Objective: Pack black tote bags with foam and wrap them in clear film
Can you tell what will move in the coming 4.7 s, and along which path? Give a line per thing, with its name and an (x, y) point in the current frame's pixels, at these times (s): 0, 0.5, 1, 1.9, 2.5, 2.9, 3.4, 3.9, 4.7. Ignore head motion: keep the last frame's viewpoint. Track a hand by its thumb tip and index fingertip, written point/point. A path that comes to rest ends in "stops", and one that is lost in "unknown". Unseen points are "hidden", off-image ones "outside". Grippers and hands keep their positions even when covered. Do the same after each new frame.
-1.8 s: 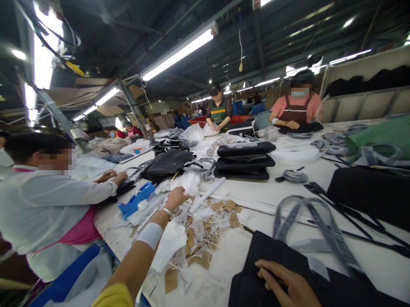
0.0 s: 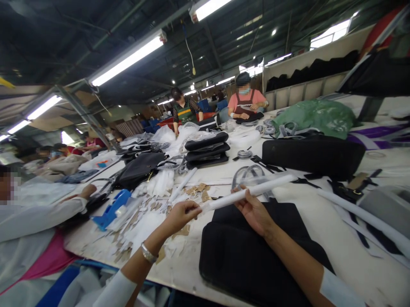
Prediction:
black tote bag: (256, 249) (256, 249) (256, 249) (256, 249) (256, 248) (255, 235) (257, 227) (254, 224) (253, 231)
white foam tube: (250, 192) (260, 189) (270, 186) (209, 211) (217, 216) (233, 216) hidden hidden hidden
clear film strip: (247, 191) (257, 187) (270, 172) (241, 200) (248, 202) (293, 208) (346, 231) (374, 233) (374, 233)
left hand: (202, 209)/(198, 215) (203, 214)/(200, 221) (181, 223)/(178, 220) (175, 219)/(174, 220) (253, 239)/(244, 230) (250, 238)/(244, 230) (243, 242)/(240, 236) (244, 243)/(241, 240) (220, 233)/(216, 233)
right hand: (247, 190)/(242, 188) (241, 194)/(242, 194) (241, 198)/(242, 192) (255, 186)/(252, 188) (260, 184)/(256, 187) (283, 196)/(278, 199) (312, 246)/(311, 253) (298, 248)/(292, 228) (305, 259)/(312, 249)

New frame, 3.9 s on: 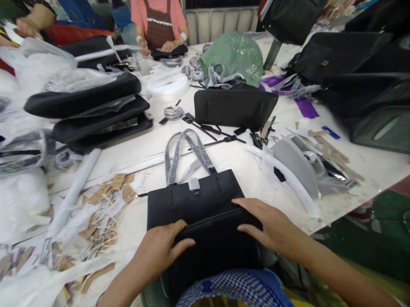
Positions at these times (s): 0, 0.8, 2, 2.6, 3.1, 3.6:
black tote bag: (202, 226) (201, 224) (206, 262) (203, 264) (200, 256) (202, 265)
left hand: (192, 239)/(188, 231) (162, 241)/(157, 238) (217, 252)/(218, 229) (215, 253)/(218, 231) (217, 250)/(216, 226) (186, 284)/(200, 255)
right hand: (243, 227)/(235, 202) (243, 218)/(244, 203) (266, 233)/(258, 218) (266, 207)/(265, 213) (271, 263)/(257, 246) (271, 243)/(238, 228)

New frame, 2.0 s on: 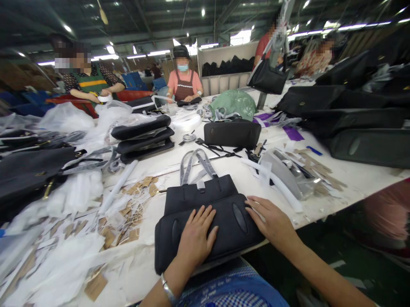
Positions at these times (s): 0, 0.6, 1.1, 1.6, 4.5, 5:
black tote bag: (205, 220) (203, 221) (203, 220) (203, 219) (199, 195) (200, 193)
left hand: (216, 228)/(217, 211) (214, 230)/(217, 212) (215, 226)/(215, 210) (192, 232)/(202, 221) unknown
right hand: (249, 209)/(246, 203) (257, 202)/(257, 208) (259, 240)/(245, 222) (259, 227)/(232, 213) (233, 187)/(234, 183) (223, 177)/(230, 186)

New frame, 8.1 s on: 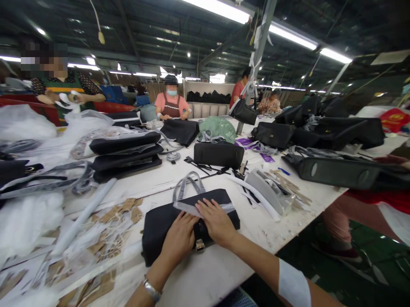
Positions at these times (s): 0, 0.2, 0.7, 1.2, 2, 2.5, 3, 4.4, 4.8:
black tote bag: (189, 222) (189, 221) (192, 220) (200, 223) (202, 217) (202, 216) (202, 215) (199, 217) (198, 218)
clear film strip: (202, 209) (203, 211) (202, 215) (206, 213) (204, 213) (232, 197) (258, 179) (252, 197) (255, 196)
left hand: (192, 228)/(203, 215) (191, 229)/(200, 219) (150, 246)/(150, 235) (124, 261)/(117, 265) (178, 224)/(178, 209) (182, 223)/(184, 208) (178, 226)/(185, 208) (183, 223)/(183, 208) (183, 223)/(183, 209)
right hand: (204, 217)/(195, 205) (201, 222)/(190, 208) (193, 230)/(178, 225) (195, 231)/(180, 227) (196, 220)/(188, 215) (240, 196)/(234, 198) (262, 176)/(260, 182) (233, 204)/(230, 206) (241, 199)/(237, 198)

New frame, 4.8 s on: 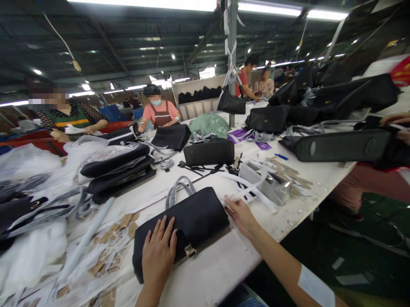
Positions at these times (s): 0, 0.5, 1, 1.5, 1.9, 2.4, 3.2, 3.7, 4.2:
black tote bag: (182, 227) (176, 231) (169, 235) (164, 238) stops
clear film strip: (245, 191) (269, 189) (239, 185) (185, 216) (186, 217) (179, 219) (181, 225) (184, 225) (185, 225)
left hand: (173, 233)/(173, 217) (173, 235)/(173, 218) (174, 234)/(173, 218) (175, 234)/(173, 220) (166, 224)/(163, 218) (158, 229)/(158, 224) (147, 252)/(145, 239) (111, 281)/(114, 278) (97, 291)/(98, 290)
right hand: (227, 199)/(226, 197) (247, 190)/(247, 190) (224, 197)/(227, 202) (186, 230)/(177, 215) (187, 233)/(176, 230) (200, 219)/(191, 211) (184, 247)/(162, 249) stops

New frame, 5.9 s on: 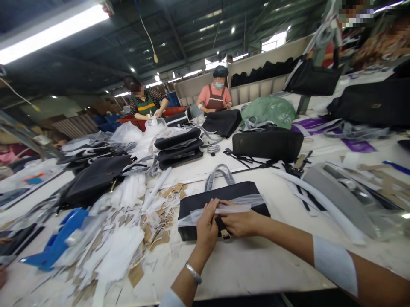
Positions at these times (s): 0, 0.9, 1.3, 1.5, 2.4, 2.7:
left hand: (214, 214)/(219, 199) (217, 206)/(219, 195) (218, 207)/(221, 196) (218, 207)/(221, 196) (221, 210)/(228, 198) (221, 210)/(228, 198)

